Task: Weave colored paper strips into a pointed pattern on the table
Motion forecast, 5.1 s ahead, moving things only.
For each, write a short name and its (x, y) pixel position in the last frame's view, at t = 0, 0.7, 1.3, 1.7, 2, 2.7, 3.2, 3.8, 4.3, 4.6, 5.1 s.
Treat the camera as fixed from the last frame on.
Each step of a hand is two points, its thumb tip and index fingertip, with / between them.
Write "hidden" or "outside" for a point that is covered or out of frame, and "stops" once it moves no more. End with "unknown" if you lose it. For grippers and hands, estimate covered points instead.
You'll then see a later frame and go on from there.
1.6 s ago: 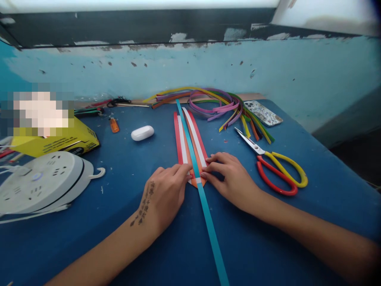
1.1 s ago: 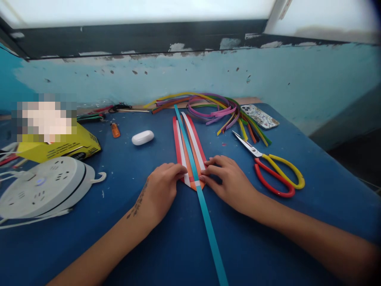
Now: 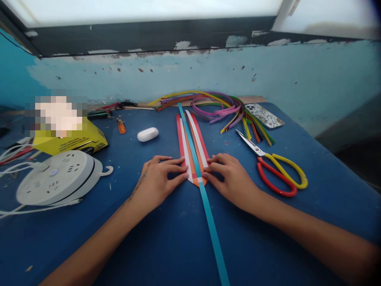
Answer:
right hand: (205, 174)/(205, 174) (205, 174)/(204, 174) (205, 173)/(205, 174) (204, 174)/(205, 174) (204, 174)/(204, 173) (192, 183)/(191, 184) (191, 188)/(183, 191) (191, 189)/(185, 191) (188, 187)/(182, 189) (189, 188)/(185, 191) (188, 186)/(182, 188)

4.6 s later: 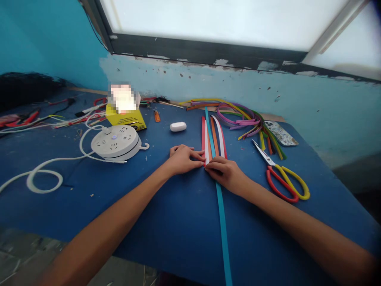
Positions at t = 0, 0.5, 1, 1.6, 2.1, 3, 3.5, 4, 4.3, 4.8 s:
left hand: (204, 164)/(206, 160) (203, 165)/(206, 162) (205, 164)/(207, 161) (202, 163)/(206, 162) (203, 163)/(205, 158) (204, 163)/(204, 159) (204, 163)/(205, 158) (204, 163)/(205, 159) (204, 164)/(204, 160) (149, 90)/(135, 82)

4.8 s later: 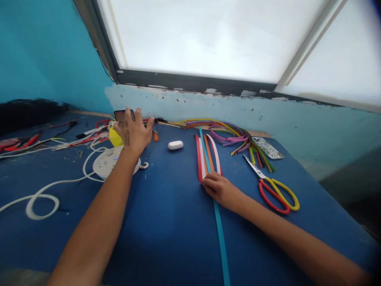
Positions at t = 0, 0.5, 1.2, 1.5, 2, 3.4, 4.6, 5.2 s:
woven colored paper strips: (208, 162) (207, 164) (207, 161) (207, 162) (207, 162) (209, 166) (203, 155) (205, 155)
scissors with red and yellow handles: (267, 183) (267, 183) (267, 183) (267, 183) (267, 183) (242, 149) (207, 159) (207, 161)
left hand: (151, 115)/(139, 109) (154, 124)/(144, 114) (201, 178)/(205, 178) (202, 178)/(204, 175) (202, 176)/(205, 176) (204, 167)/(208, 161) (202, 170)/(208, 164) (203, 171)/(208, 165)
right hand: (203, 186)/(200, 189) (204, 189)/(200, 191) (205, 189)/(200, 184) (212, 179)/(206, 175) (206, 184)/(202, 186) (235, 157)/(234, 158) (195, 167)/(208, 176) (195, 170)/(207, 177)

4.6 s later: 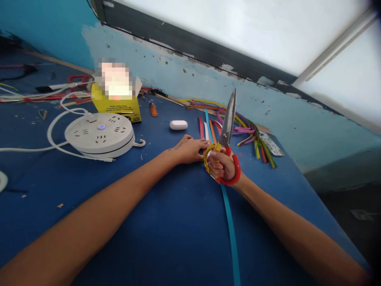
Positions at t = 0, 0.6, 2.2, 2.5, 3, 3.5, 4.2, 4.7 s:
woven colored paper strips: (210, 141) (212, 141) (212, 142) (213, 143) (212, 142) (217, 152) (216, 151) (212, 142)
scissors with red and yellow handles: (224, 145) (225, 147) (223, 148) (225, 149) (222, 148) (234, 163) (234, 158) (222, 147)
right hand: (208, 152)/(220, 165) (208, 156)/(220, 166) (206, 160)/(220, 168) (207, 161)/(221, 169) (208, 163)/(221, 169) (217, 175)/(230, 181) (217, 170)/(231, 178) (208, 158)/(222, 168)

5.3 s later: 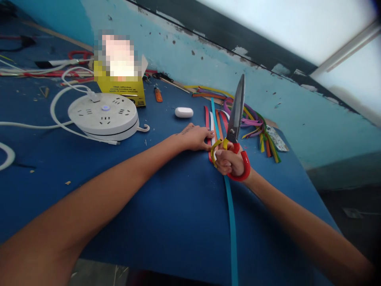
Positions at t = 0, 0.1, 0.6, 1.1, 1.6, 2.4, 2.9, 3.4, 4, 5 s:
woven colored paper strips: (217, 135) (217, 135) (219, 143) (225, 139) (225, 141) (225, 142) (225, 142) stops
scissors with red and yellow handles: (231, 141) (233, 142) (295, 143) (277, 138) (273, 140) (244, 145) (243, 147) (242, 147) (237, 146) (237, 146)
left hand: (212, 148)/(214, 142) (214, 149)/(215, 139) (213, 149)/(217, 140) (227, 154)/(241, 152) (227, 162)/(237, 159) (226, 165)/(235, 157) (227, 165)/(235, 158) (226, 163)/(237, 159) (228, 173)/(221, 161) (228, 170)/(221, 163)
right hand: (214, 152)/(227, 161) (217, 153)/(230, 163) (259, 150)/(268, 167) (262, 137)/(262, 154) (259, 135)/(257, 150) (237, 155)/(239, 154) (236, 156)/(238, 157) (236, 154)/(238, 154) (234, 156)/(236, 155) (234, 156)/(235, 154)

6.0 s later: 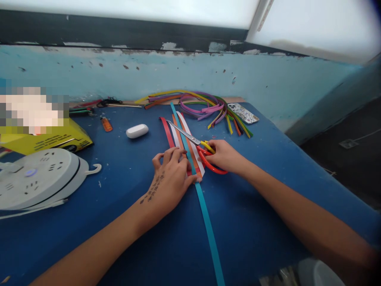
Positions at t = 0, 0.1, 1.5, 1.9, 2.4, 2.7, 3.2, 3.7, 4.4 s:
woven colored paper strips: (188, 150) (187, 150) (188, 153) (186, 153) (179, 151) (179, 150) (175, 151) (189, 138) (190, 144)
scissors with red and yellow handles: (202, 146) (202, 146) (202, 150) (202, 146) (198, 149) (224, 169) (236, 169) (244, 159) (258, 144)
left hand: (199, 174)/(189, 172) (199, 175)/(190, 171) (199, 182)/(204, 164) (187, 178)/(202, 163) (192, 178)/(201, 163) (194, 178)/(201, 164) (202, 178)/(203, 164) (197, 163)/(201, 152) (178, 156)/(204, 150)
right hand: (202, 159)/(205, 156) (203, 159)/(205, 156) (209, 160)/(210, 156) (207, 157)/(211, 153) (204, 160)/(205, 158) (221, 186)/(226, 183) (242, 184)/(244, 178) (239, 171)/(247, 170) (248, 152)/(255, 152)

